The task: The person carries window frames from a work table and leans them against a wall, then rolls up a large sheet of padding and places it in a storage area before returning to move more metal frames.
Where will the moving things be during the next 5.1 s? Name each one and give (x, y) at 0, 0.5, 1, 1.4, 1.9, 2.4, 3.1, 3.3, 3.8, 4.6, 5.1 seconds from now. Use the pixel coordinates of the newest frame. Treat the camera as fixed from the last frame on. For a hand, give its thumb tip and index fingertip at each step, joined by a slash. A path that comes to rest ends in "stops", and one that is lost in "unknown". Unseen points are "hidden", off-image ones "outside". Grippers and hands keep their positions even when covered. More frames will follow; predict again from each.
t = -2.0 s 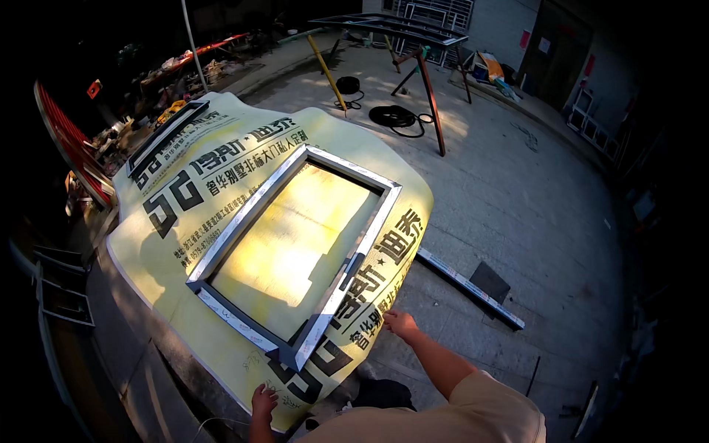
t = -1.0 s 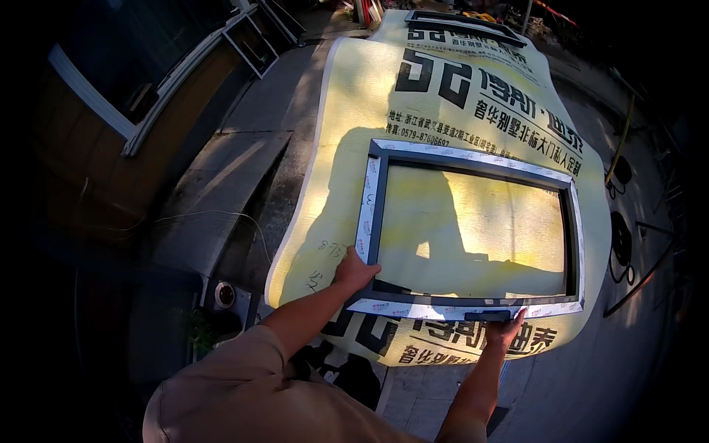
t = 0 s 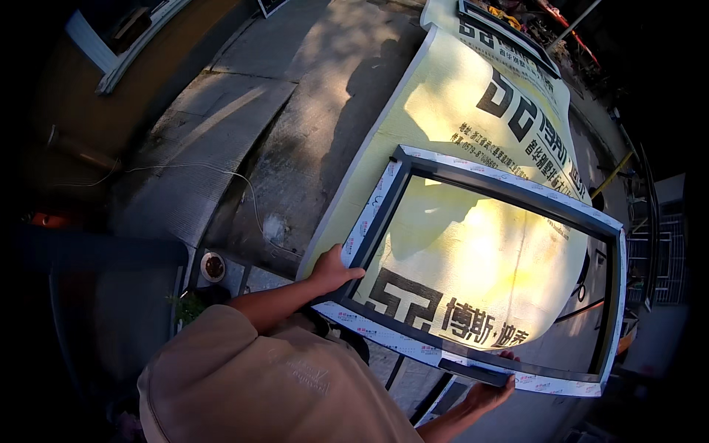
dark metal window frame with white protective tape: (487, 271) (499, 195) outside outside outside outside outside outside outside outside outside
left hand: (360, 272)/(347, 253) (340, 230)/(336, 208) (298, 155)/(297, 155) (267, 106)/(270, 109) (280, 58)/(282, 59) (296, 34)/(301, 36) outside outside outside outside outside
right hand: (515, 377)/(517, 357) (530, 408)/(557, 363) (429, 267)/(497, 197) outside outside outside outside outside outside outside outside

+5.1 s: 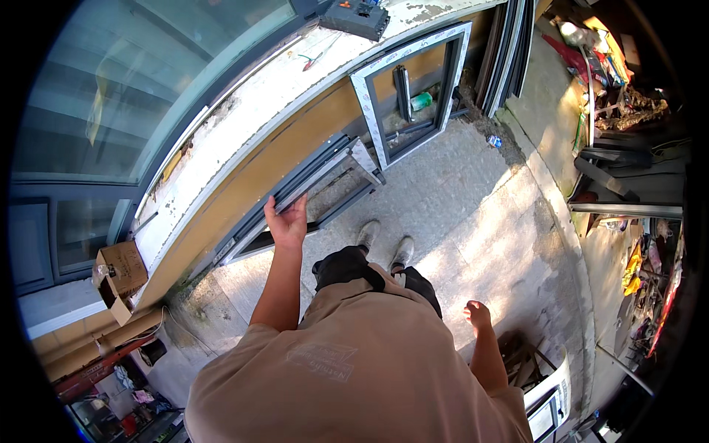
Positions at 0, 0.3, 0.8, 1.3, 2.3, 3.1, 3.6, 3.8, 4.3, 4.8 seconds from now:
dark metal window frame with white protective tape: (305, 199) (311, 183) (311, 169) (309, 165) (299, 161) stops
dark metal window frame with white protective tape: (543, 416) (543, 416) (543, 416) (543, 416) (543, 416) (543, 416) (543, 416) (543, 416) (543, 416) (527, 429)
left hand: (271, 198)/(278, 187) (276, 171)/(284, 163) (274, 146)/(286, 141) (266, 135)/(278, 130) (444, 242)/(440, 237) (536, 337)/(533, 330) (533, 365)/(532, 358) (540, 375)/(540, 368) (549, 393)/(555, 386) (551, 393)/(556, 387)
right hand: (468, 304)/(467, 303) (450, 295)/(451, 291) (438, 333)/(437, 332) (433, 326)/(433, 324) (425, 375)/(423, 372) (399, 393)/(394, 388) (445, 421)/(441, 418) (467, 439)/(463, 437) outside (503, 437)/outside

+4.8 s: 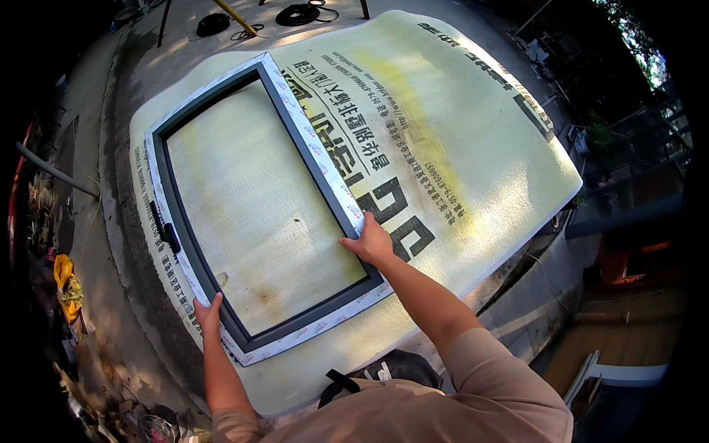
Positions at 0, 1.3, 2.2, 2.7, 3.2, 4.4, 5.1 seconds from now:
dark metal window frame with white protective tape: (257, 205) (525, 345) outside outside outside outside outside
left hand: (218, 297)/(202, 293) (365, 398)/(354, 346) (517, 425)/(505, 428) outside outside outside outside
right hand: (346, 242)/(368, 216) (531, 376)/(541, 368) outside outside outside outside outside

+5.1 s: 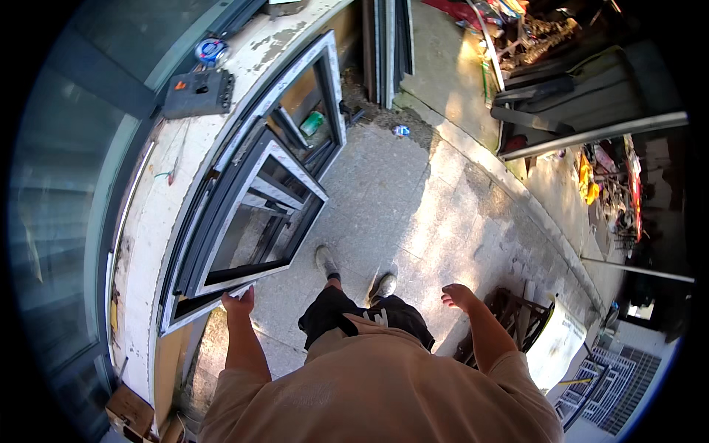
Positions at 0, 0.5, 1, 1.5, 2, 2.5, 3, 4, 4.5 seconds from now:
dark metal window frame with white protective tape: (257, 216) (315, 217) hidden hidden hidden hidden hidden hidden hidden
left hand: (224, 289)/(234, 284) (347, 230)/(342, 231) (452, 271)/(447, 267) (519, 273)/(515, 270) (481, 355)/(476, 354) (489, 382)/(486, 379) (465, 420)/(471, 413) outside outside
right hand: (443, 290)/(440, 293) (449, 338)/(447, 336) (417, 395)/(410, 395) (417, 377)/(411, 372) (408, 418)/(401, 415) (393, 410)/(392, 406) (380, 434)/(379, 430) outside outside

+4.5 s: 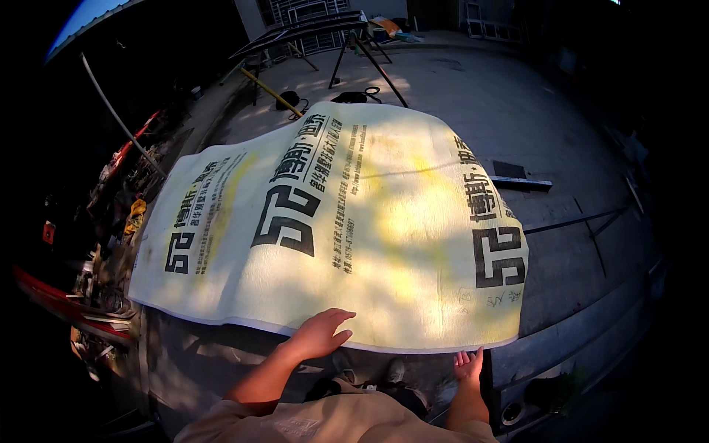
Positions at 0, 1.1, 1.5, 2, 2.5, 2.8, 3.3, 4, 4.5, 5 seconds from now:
large pale yellow printed foam padding sheet: (321, 221) (326, 227) (311, 226) (300, 233) (298, 228) (290, 221) (293, 231) (218, 246) (217, 243) (210, 243)
left hand: (349, 334)/(352, 316) (394, 328)/(394, 309) (415, 351)/(416, 332) (395, 407)/(417, 390) (337, 335)/(346, 315) (320, 317)/(323, 299) (322, 313)/(327, 298) (320, 326)/(324, 313) (247, 375)/(258, 369) (218, 322)/(209, 309)
right hand: (483, 349)/(472, 353) (535, 312)/(529, 307) (417, 283)/(403, 259) (377, 340)/(362, 332) (377, 340)/(370, 323) (409, 363)/(434, 340) (430, 335)/(421, 340) (214, 255)/(216, 249) (223, 315)/(230, 315) (207, 322)/(209, 321)

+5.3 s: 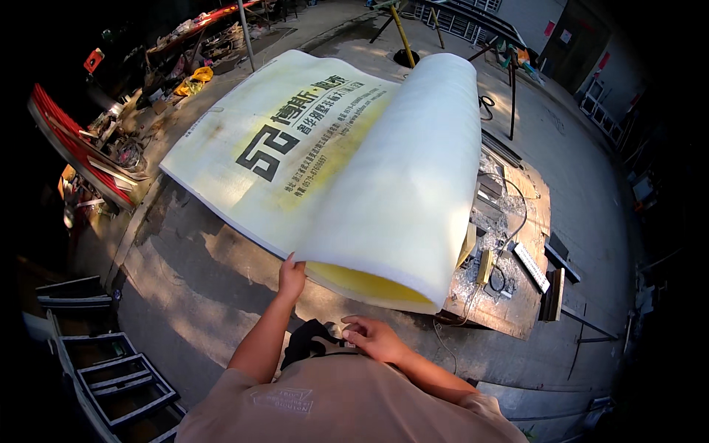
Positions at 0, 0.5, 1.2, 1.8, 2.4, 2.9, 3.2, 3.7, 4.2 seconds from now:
large pale yellow printed foam padding sheet: (360, 177) (330, 173) (355, 177) (288, 133) (246, 121) (254, 122) (259, 119) (227, 117) (194, 108)
left hand: (305, 258)/(307, 253) (315, 272)/(321, 274) (300, 274)/(306, 278) (289, 275)/(298, 278) (231, 214)/(234, 224) (234, 217)/(238, 221) (243, 233)/(241, 242) (189, 186)/(192, 160) (170, 167)/(173, 155)
right hand: (346, 337)/(349, 331) (362, 300)/(367, 293) (364, 315)/(388, 312) (239, 212)/(241, 187) (236, 238)/(250, 215) (253, 228)/(274, 216) (244, 242)/(261, 226) (260, 230)/(268, 215) (190, 157)/(192, 138)

